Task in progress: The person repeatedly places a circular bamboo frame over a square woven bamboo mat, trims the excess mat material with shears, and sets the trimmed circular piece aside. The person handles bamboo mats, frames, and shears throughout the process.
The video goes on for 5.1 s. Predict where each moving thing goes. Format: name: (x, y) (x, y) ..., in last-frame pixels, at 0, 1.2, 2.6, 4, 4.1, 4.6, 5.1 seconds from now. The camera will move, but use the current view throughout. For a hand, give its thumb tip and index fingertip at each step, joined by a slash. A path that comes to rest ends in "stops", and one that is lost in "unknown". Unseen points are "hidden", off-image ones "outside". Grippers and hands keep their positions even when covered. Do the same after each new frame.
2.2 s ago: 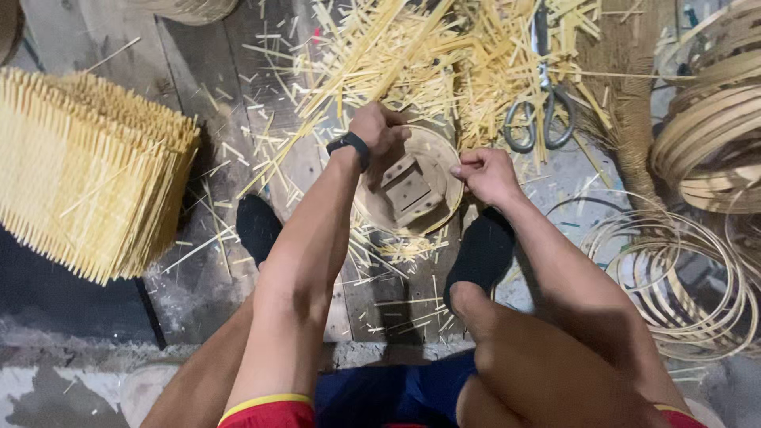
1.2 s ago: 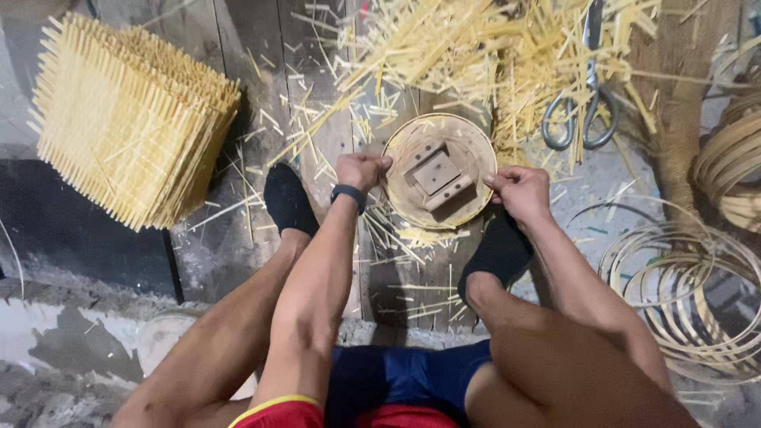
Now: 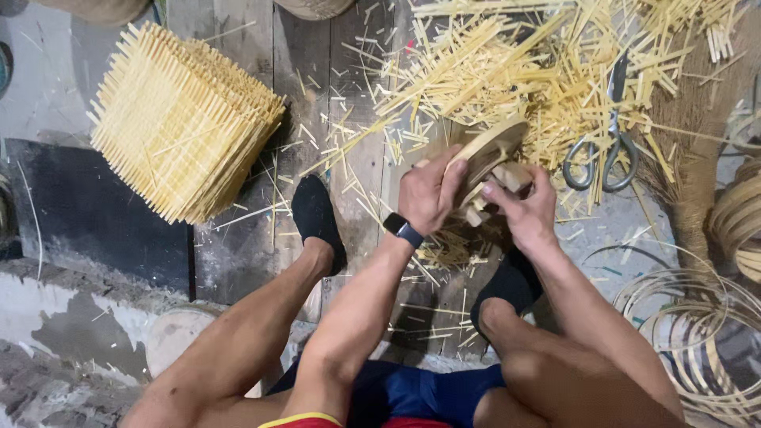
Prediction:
round wooden mold with handle: (490, 170) (586, 181) (465, 158) (472, 190) stops
round woven bamboo tray: (478, 152) outside hidden hidden hidden hidden hidden
left hand: (461, 161)/(460, 144) (351, 75)/(383, 45) (398, 149)/(423, 121) (334, 116)/(401, 82) (310, 120)/(363, 90) (239, 163)/(202, 135) (222, 162)/(205, 152)
right hand: (489, 188)/(513, 167) (572, 193)/(631, 159) (490, 178)/(486, 150) (464, 237)/(466, 231) (515, 223)/(512, 214) (636, 103)/(642, 113) (609, 76)/(614, 68)

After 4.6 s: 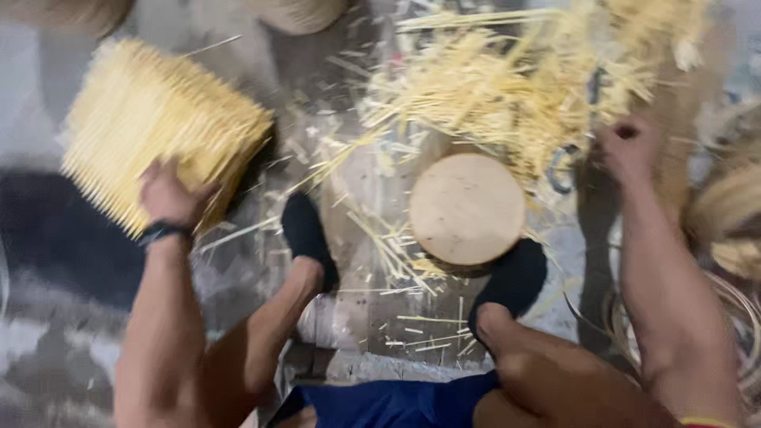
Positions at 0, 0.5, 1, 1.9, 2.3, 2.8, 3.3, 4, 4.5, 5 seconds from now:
woven bamboo mat: hidden hidden hidden (137, 139) (83, 100) (180, 133) (189, 139) (83, 138) (69, 172) (449, 160)
woven bamboo mat: hidden hidden hidden hidden hidden (102, 136) (103, 131) (171, 167) stops
left hand: (215, 185)/(174, 156) (196, 184)/(176, 174) (191, 178)/(176, 169) (176, 180)/(170, 181) (72, 154)/(91, 156) (257, 196)/(219, 154) (198, 185)/(178, 184) (47, 173)/(38, 182) (41, 199)/(48, 192) (362, 178)/(353, 179)
right hand: (600, 127)/(606, 136) (578, 103)/(581, 96) (624, 78)/(626, 82) (603, 111)/(604, 106) (603, 130)/(607, 127) (549, 174)/(549, 171) (540, 203)/(539, 203) (536, 204)/(533, 204) (537, 206)/(536, 205) (567, 195)/(538, 188)

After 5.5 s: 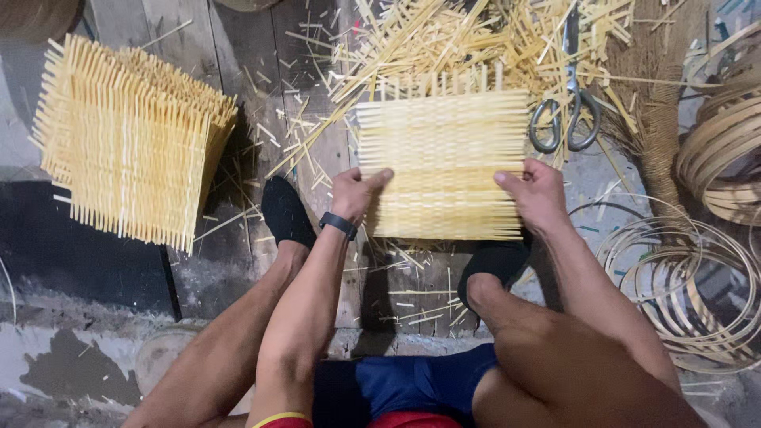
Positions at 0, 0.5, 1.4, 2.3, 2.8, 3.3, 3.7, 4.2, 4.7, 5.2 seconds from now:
woven bamboo mat: (442, 162) (422, 141) (412, 149) (412, 149) (412, 149) (412, 149) (412, 149) (412, 149) (427, 143) (432, 130)
circular bamboo frame: hidden hidden (622, 200) (440, 191) (418, 151) (415, 146) (419, 146) (422, 148) (431, 147) (435, 142)
left hand: (386, 171)/(379, 172) (367, 159)/(356, 160) (411, 132)/(410, 111) (334, 118)/(335, 151) (356, 156)/(348, 149) (356, 155)/(349, 149) (360, 153)/(352, 147) (362, 156)/(355, 154) (408, 94)/(407, 81) (412, 90)/(411, 77)
right hand: (496, 175)/(499, 169) (479, 155)/(485, 148) (754, 114)/(752, 122) (516, 114)/(496, 121) (480, 139)/(482, 128) (476, 138)/(480, 127) (479, 136)/(485, 129) (480, 143)/(488, 132) (393, 219)/(393, 163) (407, 183)/(412, 153)

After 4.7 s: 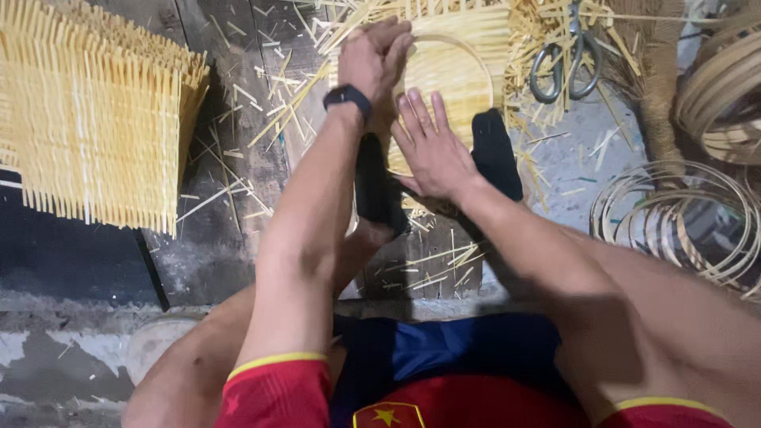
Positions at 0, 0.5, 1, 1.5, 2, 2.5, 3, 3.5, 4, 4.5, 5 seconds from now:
round wooden mold with handle: hidden hidden hidden hidden hidden (411, 31) (416, 92) (413, 96) (423, 98) (424, 98) (430, 102)
woven bamboo mat: (434, 95) (438, 80) (430, 112) (428, 108) (427, 114) (465, 54) (426, 104) (419, 101) (429, 105) (432, 103) (437, 107)
circular bamboo frame: (434, 101) (438, 95) (429, 117) (427, 112) (427, 116) hidden hidden hidden hidden hidden hidden
large metal shears: (571, 38) (571, 38) (571, 38) (571, 38) (571, 38) (571, 38) (559, 39) (563, 105) (539, 126) (506, 101) (507, 87)
left hand: (408, 41)/(405, 27) (412, 37)/(409, 22) (410, 47)/(394, 64) (373, 93)/(358, 93) (369, 97)/(348, 91) (412, 104)/(427, 77) (421, 145)/(426, 109) (427, 139)/(396, 79) (433, 136)/(403, 71) (440, 139)/(406, 75) (435, 143)/(420, 75)
right hand: (399, 182)/(395, 121) (411, 142)/(414, 109) (444, 39)/(458, 65) (376, 66)/(399, 59) (401, 24)/(411, 23) (654, 82)/(662, 79) (538, 89)/(565, 69) (547, 134)/(571, 132) (524, 153)/(547, 139) (518, 119)/(537, 115) (510, 104)/(533, 79)

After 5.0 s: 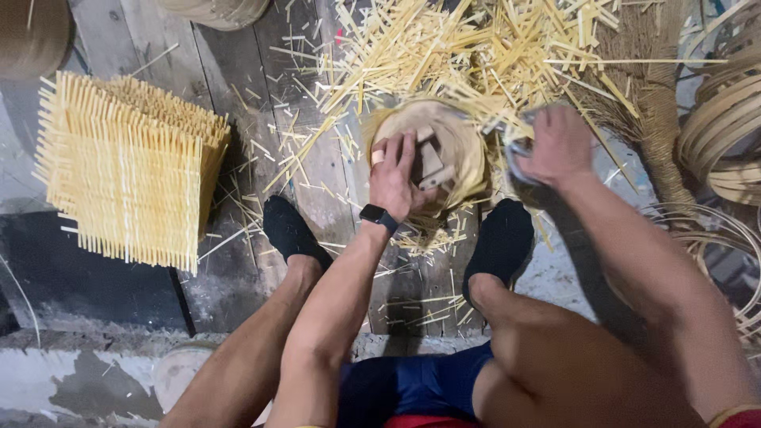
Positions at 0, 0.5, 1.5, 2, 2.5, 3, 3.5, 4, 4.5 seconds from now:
round wooden mold with handle: (426, 152) (425, 160) (426, 160) (428, 166) (431, 172) (418, 160) (419, 164) stops
large metal shears: (505, 133) (489, 117) (500, 124) (502, 121) (472, 117) (475, 122) (482, 120) (484, 121) (497, 120)
left hand: (433, 190)/(413, 130) (416, 203)/(423, 133) (430, 180)/(385, 135) (435, 192)/(397, 132) (424, 208)/(420, 131) (441, 191)/(385, 142) (427, 207)/(404, 139) (400, 206)/(421, 143) (403, 201)/(438, 151)
right hand: (514, 146)/(537, 122) (511, 144)/(529, 115) (524, 139)/(532, 116) (514, 141)/(529, 112) (511, 138)/(519, 110) (509, 147)/(520, 111) (521, 136)/(526, 111) (512, 137)/(523, 113) (541, 126)/(534, 112)

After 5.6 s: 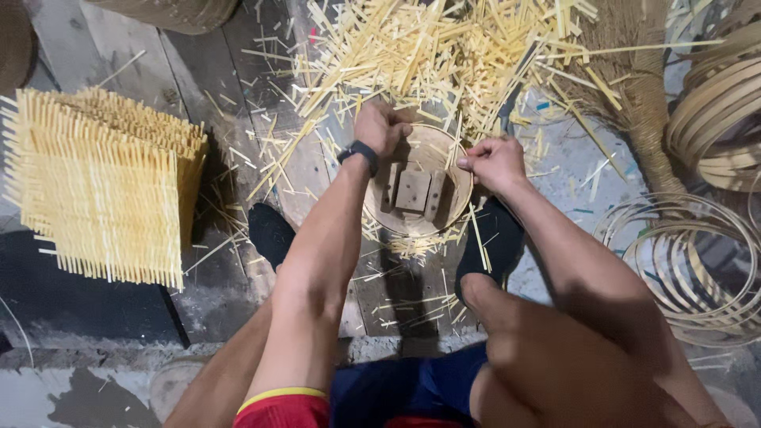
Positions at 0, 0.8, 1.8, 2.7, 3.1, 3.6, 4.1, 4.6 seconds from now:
round wooden mold with handle: (416, 183) (412, 174) (381, 189) (360, 196) (381, 208) (368, 237) stops
woven bamboo mat: (416, 181) (420, 166) (399, 148) (298, 165) (340, 169) (387, 158) (380, 89) outside
circular bamboo frame: (416, 181) (420, 166) (399, 148) (298, 165) (340, 169) (385, 158) (381, 88) outside
left hand: (407, 126)/(402, 117) (362, 180)/(368, 179) (369, 178)/(369, 160) (212, 151)/(235, 156) (266, 133)/(276, 136) (364, 128)/(354, 105) (359, 175)/(368, 145) outside
right hand: (459, 161)/(468, 160) (468, 179)/(466, 180) (407, 178)/(445, 127) (428, 172)/(424, 146) (473, 167)/(473, 143) (465, 194)/(468, 176) (572, 164)/(590, 148) (545, 190)/(555, 174)

